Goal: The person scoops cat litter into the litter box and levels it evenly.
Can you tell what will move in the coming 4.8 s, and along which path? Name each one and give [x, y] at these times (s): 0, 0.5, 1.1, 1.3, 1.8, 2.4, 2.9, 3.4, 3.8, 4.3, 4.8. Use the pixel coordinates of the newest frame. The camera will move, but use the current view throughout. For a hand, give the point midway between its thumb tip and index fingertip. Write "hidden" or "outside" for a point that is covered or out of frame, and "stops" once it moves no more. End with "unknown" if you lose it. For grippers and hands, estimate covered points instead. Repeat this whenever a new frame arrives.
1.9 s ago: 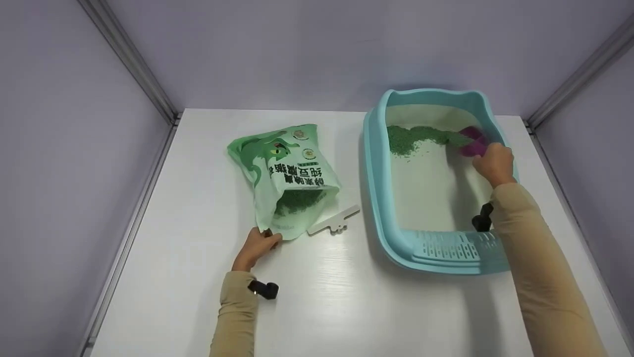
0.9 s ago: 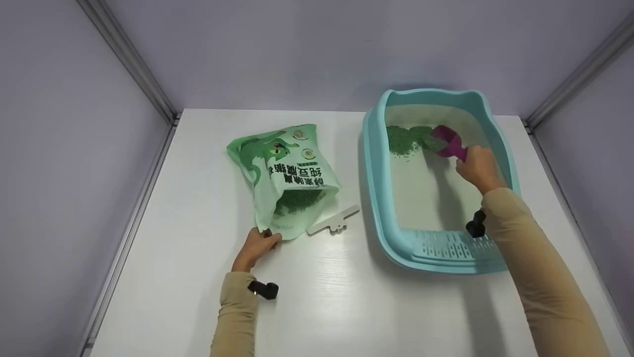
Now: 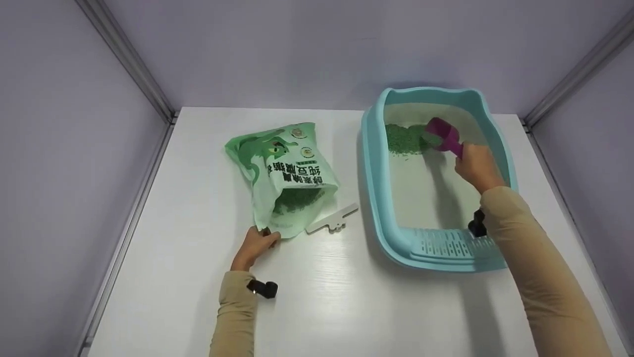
magenta plastic litter scoop: [445, 137] [437, 125] [460, 126] [462, 128] [462, 143] [452, 147] [452, 150] [454, 144] [452, 146] [442, 151] [438, 156]
right hand: [461, 156] [453, 146] [473, 148] [476, 151] [472, 157] [456, 166] [459, 170] [463, 168] [463, 169] [460, 173] [457, 176]

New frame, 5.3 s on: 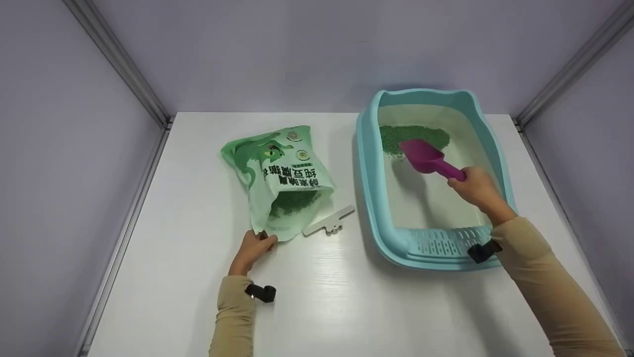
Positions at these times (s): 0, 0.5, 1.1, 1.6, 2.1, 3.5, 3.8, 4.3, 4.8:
magenta plastic litter scoop: [428, 160] [425, 164] [421, 168] [421, 168] [415, 170] [366, 196] [355, 202] [341, 213] [332, 219]
right hand: [451, 181] [452, 186] [451, 192] [453, 193] [450, 196] [406, 218] [396, 224] [383, 231] [370, 234]

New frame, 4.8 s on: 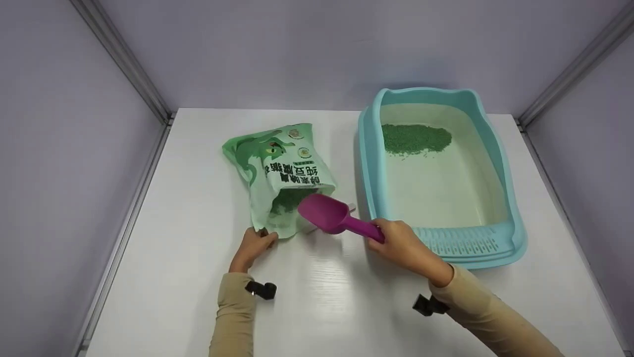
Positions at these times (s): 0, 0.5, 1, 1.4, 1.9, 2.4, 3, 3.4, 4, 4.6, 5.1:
magenta plastic litter scoop: [333, 217] [325, 219] [324, 219] [324, 218] [320, 215] [315, 211] [309, 210] [307, 208] [307, 208] [304, 213] [301, 219]
right hand: [371, 233] [357, 238] [352, 237] [347, 235] [339, 232] [331, 230] [324, 230] [321, 228] [324, 233] [322, 234] [326, 245]

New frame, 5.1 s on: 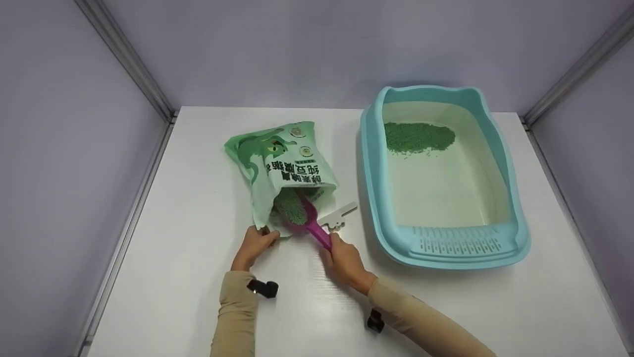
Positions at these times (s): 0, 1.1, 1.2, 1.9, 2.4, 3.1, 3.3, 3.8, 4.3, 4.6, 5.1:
magenta plastic litter scoop: [302, 217] [307, 219] [307, 219] [308, 221] [311, 223] [316, 225] [318, 226] [326, 222] [330, 221] [334, 218] [341, 215]
right hand: [327, 244] [336, 248] [336, 249] [340, 249] [347, 251] [353, 252] [356, 252] [364, 248] [369, 247] [373, 245] [382, 242]

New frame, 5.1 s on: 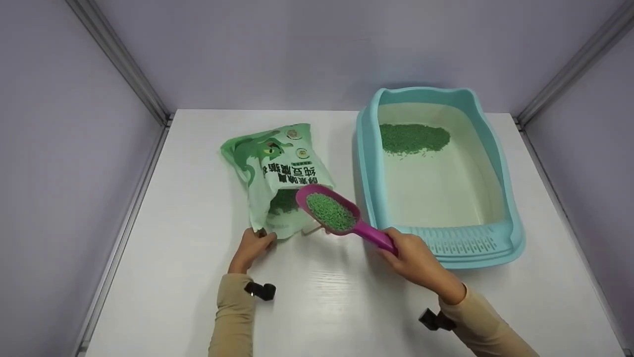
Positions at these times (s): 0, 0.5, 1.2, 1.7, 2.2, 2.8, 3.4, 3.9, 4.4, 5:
magenta plastic litter scoop: [338, 216] [346, 209] [363, 199] [373, 195] [385, 191] [401, 185] [412, 181] [419, 176] [426, 169] [437, 162]
right hand: [378, 243] [385, 237] [400, 229] [409, 225] [420, 221] [434, 217] [444, 212] [450, 205] [458, 199] [466, 192]

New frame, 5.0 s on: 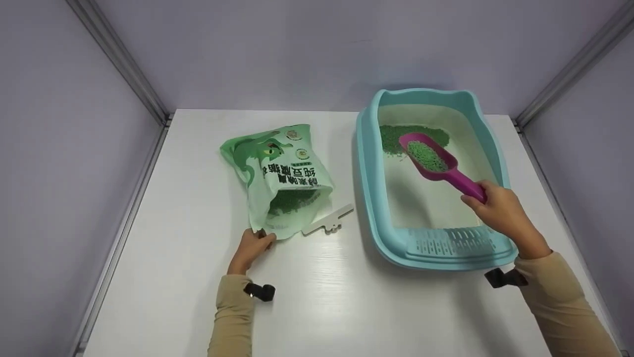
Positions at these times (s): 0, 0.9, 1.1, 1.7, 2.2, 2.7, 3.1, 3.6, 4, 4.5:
magenta plastic litter scoop: [437, 164] [451, 150] [455, 146] [459, 143] [463, 140] [462, 141] [461, 147] [461, 152] stops
right hand: [466, 193] [473, 178] [475, 175] [475, 168] [475, 163] stops

